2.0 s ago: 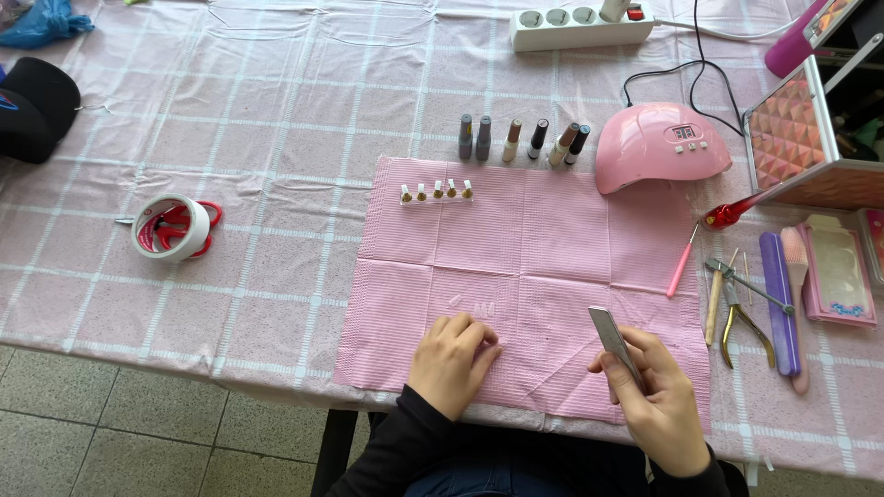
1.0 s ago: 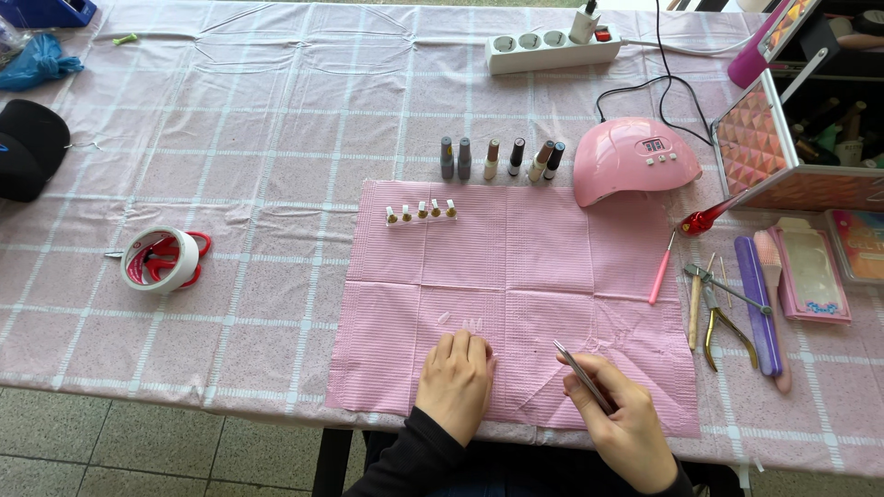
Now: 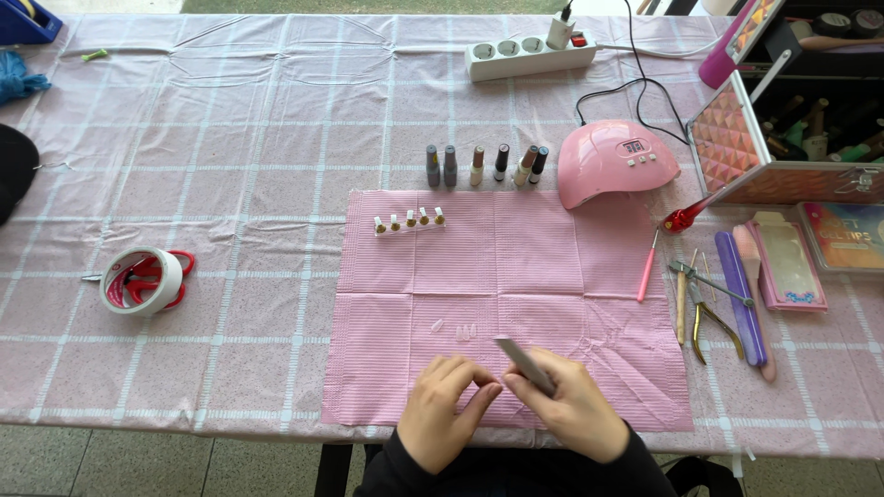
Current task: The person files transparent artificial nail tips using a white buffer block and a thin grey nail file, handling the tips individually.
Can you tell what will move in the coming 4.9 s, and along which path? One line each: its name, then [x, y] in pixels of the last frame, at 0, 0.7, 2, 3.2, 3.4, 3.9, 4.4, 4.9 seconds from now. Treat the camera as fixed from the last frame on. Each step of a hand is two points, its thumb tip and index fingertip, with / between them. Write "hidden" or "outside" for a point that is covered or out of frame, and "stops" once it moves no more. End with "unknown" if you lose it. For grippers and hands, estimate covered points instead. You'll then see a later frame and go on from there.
grey and white nail file: [530, 370] [548, 389] [523, 386] [614, 323] [570, 281] [563, 266] [551, 258] [538, 273]
clear artificial nail tip: [500, 382] [520, 391] [511, 394] [538, 327] [524, 286] [518, 264] [504, 265] [504, 285]
left hand: [499, 386]/[491, 388] [521, 400]/[518, 407] [511, 397]/[513, 392] [534, 335]/[527, 338] [521, 293]/[515, 292] [516, 272]/[515, 272] [494, 261]/[499, 274] [501, 282]/[491, 293]
right hand: [504, 378]/[509, 388] [575, 393]/[544, 374] [549, 389]/[520, 370] [553, 326]/[551, 308] [525, 291]/[526, 284] [524, 266]/[531, 273] [552, 250]/[545, 252] [515, 283]/[517, 286]

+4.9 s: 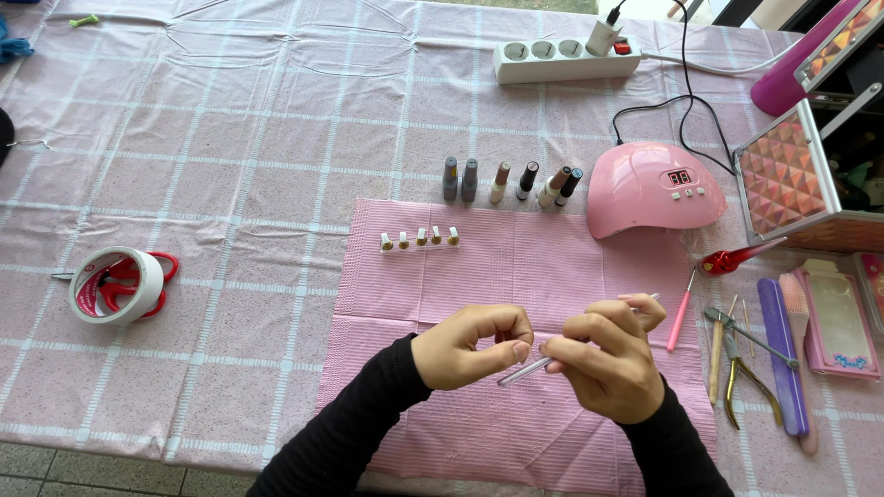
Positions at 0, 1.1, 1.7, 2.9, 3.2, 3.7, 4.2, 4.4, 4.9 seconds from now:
grey and white nail file: [575, 342] [621, 320] [585, 359] [596, 377] [629, 358] [591, 385] [587, 391] [596, 385] [593, 387]
clear artificial nail tip: [532, 351] [529, 363] [537, 386] [545, 405] [546, 418] [544, 409] [550, 419] stops
left hand: [529, 347]/[516, 357] [529, 352]/[519, 362] [542, 374]/[532, 381] [550, 395]/[538, 404] [553, 412]/[539, 417] [548, 401]/[538, 407] [553, 411]/[541, 416] [555, 406]/[544, 415] [556, 403]/[545, 409]
right hand: [548, 353]/[547, 352] [603, 326]/[601, 322] [567, 374]/[560, 379] [577, 411]/[571, 400] [626, 393]/[606, 377] [579, 420]/[574, 402] [571, 428]/[573, 413] [585, 419]/[579, 404] [573, 425]/[574, 407]

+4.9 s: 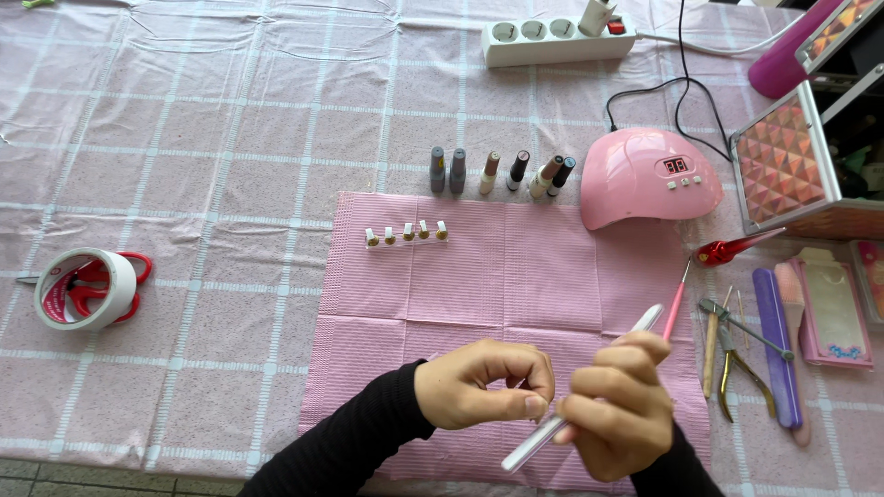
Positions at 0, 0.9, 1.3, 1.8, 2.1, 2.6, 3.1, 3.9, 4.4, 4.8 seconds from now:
grey and white nail file: [583, 388] [578, 377] [608, 363] [649, 340] [642, 365] [627, 345] [635, 351] [615, 312] [555, 320] [543, 308]
clear artificial nail tip: [540, 417] [544, 406] [544, 406] [553, 348] [554, 334] [551, 338] [547, 334] [544, 326] [537, 319] [524, 302]
left hand: [545, 405]/[533, 411] [544, 393]/[538, 400] [546, 393]/[539, 402] [545, 352]/[539, 357] [544, 346]/[548, 339] [553, 357]/[545, 353] [547, 349]/[534, 355] [544, 338]/[537, 341] [538, 327]/[536, 323] [525, 309]/[525, 309]
right hand: [562, 429]/[564, 409] [567, 409]/[566, 394] [589, 395]/[585, 376] [687, 350]/[617, 324] [564, 346]/[564, 323] [562, 337]/[559, 343] [557, 338]/[553, 326] [629, 340]/[586, 280] [548, 326]/[529, 300] [546, 326]/[532, 281]

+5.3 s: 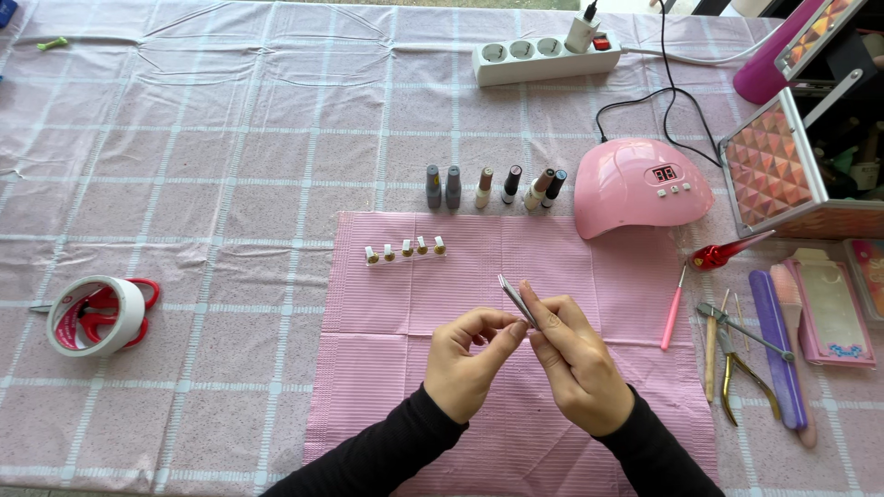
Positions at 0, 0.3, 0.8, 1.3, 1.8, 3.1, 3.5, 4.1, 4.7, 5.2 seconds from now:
grey and white nail file: [533, 315] [529, 314] [547, 297] [533, 319] [528, 322] [530, 318] [523, 321] [584, 326] [582, 330] [592, 320]
clear artificial nail tip: [526, 322] [522, 319] [471, 278] [512, 306] [498, 301] [515, 314] [486, 287] [537, 321] [540, 332] [548, 338]
left hand: [522, 326]/[524, 328] [517, 322]/[519, 322] [468, 291]/[470, 283] [508, 314]/[511, 313] [497, 306]/[502, 306] [508, 317]/[514, 316] [481, 294]/[486, 293] [531, 334]/[540, 321] [541, 339]/[548, 338] [545, 346]/[545, 346]
right hand: [536, 335]/[524, 286] [535, 335]/[524, 284] [552, 319]/[542, 270] [537, 340]/[526, 313] [528, 339]/[521, 320] [536, 336]/[523, 312] [529, 340]/[517, 319] [543, 326]/[543, 316] [546, 328]/[543, 330] [560, 313]/[559, 344]

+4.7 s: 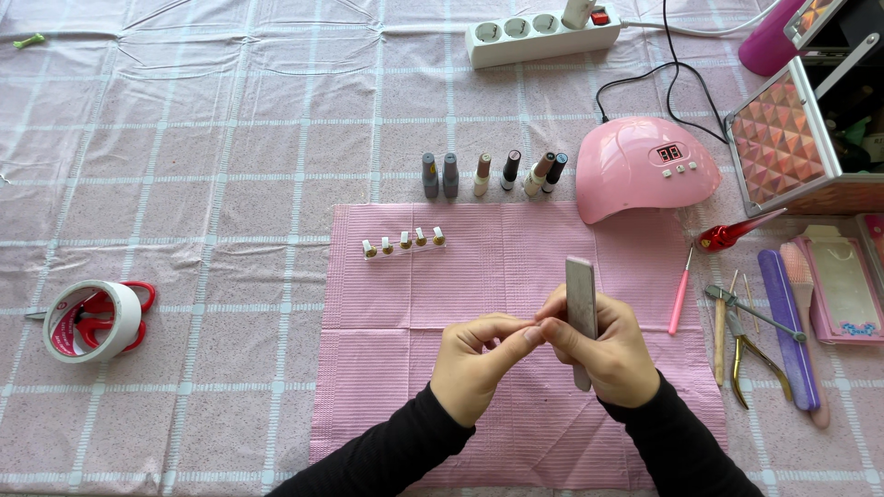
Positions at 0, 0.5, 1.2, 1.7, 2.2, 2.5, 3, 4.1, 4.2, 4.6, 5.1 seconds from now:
grey and white nail file: [581, 322] [592, 311] [589, 330] [601, 325] [546, 324] [543, 315] [538, 318] [558, 298] [555, 306] [533, 322] [557, 302]
clear artificial nail tip: [539, 326] [546, 331] [546, 335] [545, 336] [541, 334] [536, 316] [532, 323] [485, 292] [494, 297] [532, 332] [503, 311]
left hand: [539, 333]/[547, 331] [544, 340]/[544, 340] [548, 348]/[546, 348] [546, 349]/[541, 351] [540, 342]/[531, 347] [527, 320]/[529, 324] [526, 325]/[524, 329] [480, 296]/[494, 302] [491, 300]/[502, 308] [528, 334]/[528, 340] [499, 310]/[506, 316]
right hand: [545, 321]/[542, 323] [558, 305]/[558, 336] [563, 315]/[552, 341] [567, 318]/[564, 335] [554, 336]/[535, 316] [553, 334]/[534, 306] [544, 337]/[527, 308] [566, 321]/[556, 293] [565, 328]/[552, 297] [544, 340]/[527, 319] [559, 319]/[548, 291]

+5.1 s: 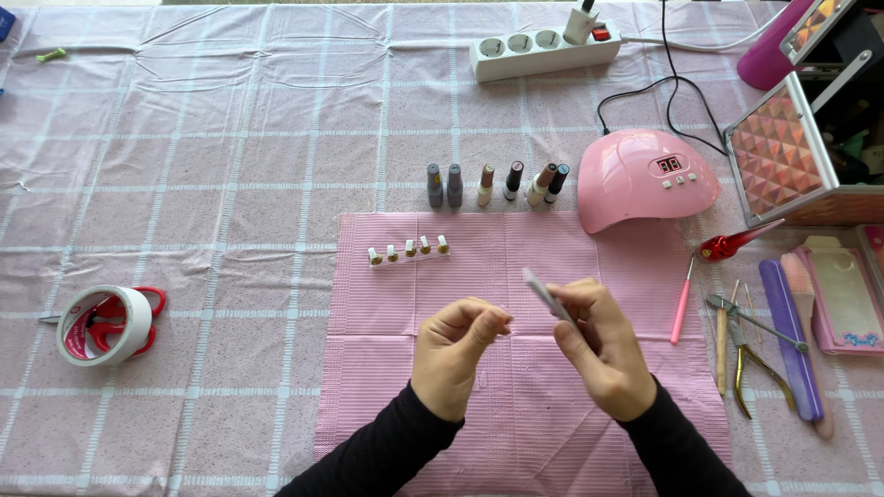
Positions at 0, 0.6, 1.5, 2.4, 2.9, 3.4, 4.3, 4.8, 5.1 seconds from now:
grey and white nail file: [557, 306] [594, 332] [581, 340] [588, 316] [562, 332] [573, 335] [586, 328] [576, 342] [588, 332]
clear artificial nail tip: [504, 315] [542, 344] [542, 336] [532, 340] [525, 343] [531, 347] [542, 355] [548, 368] [549, 368]
left hand: [500, 313]/[507, 320] [546, 354]/[532, 349] [533, 335]/[544, 342] [527, 338]/[522, 349] [527, 338]/[516, 352] [535, 342]/[530, 355] [536, 354]/[538, 354] [530, 382]/[542, 369] [534, 376]/[544, 371]
right hand: [559, 323]/[548, 296] [551, 342]/[545, 346] [545, 324]/[549, 342] [592, 323]/[574, 282] [552, 337]/[551, 323] [555, 337]/[554, 326] [576, 353]/[570, 364] [572, 369]/[560, 380] [572, 365]/[568, 372]

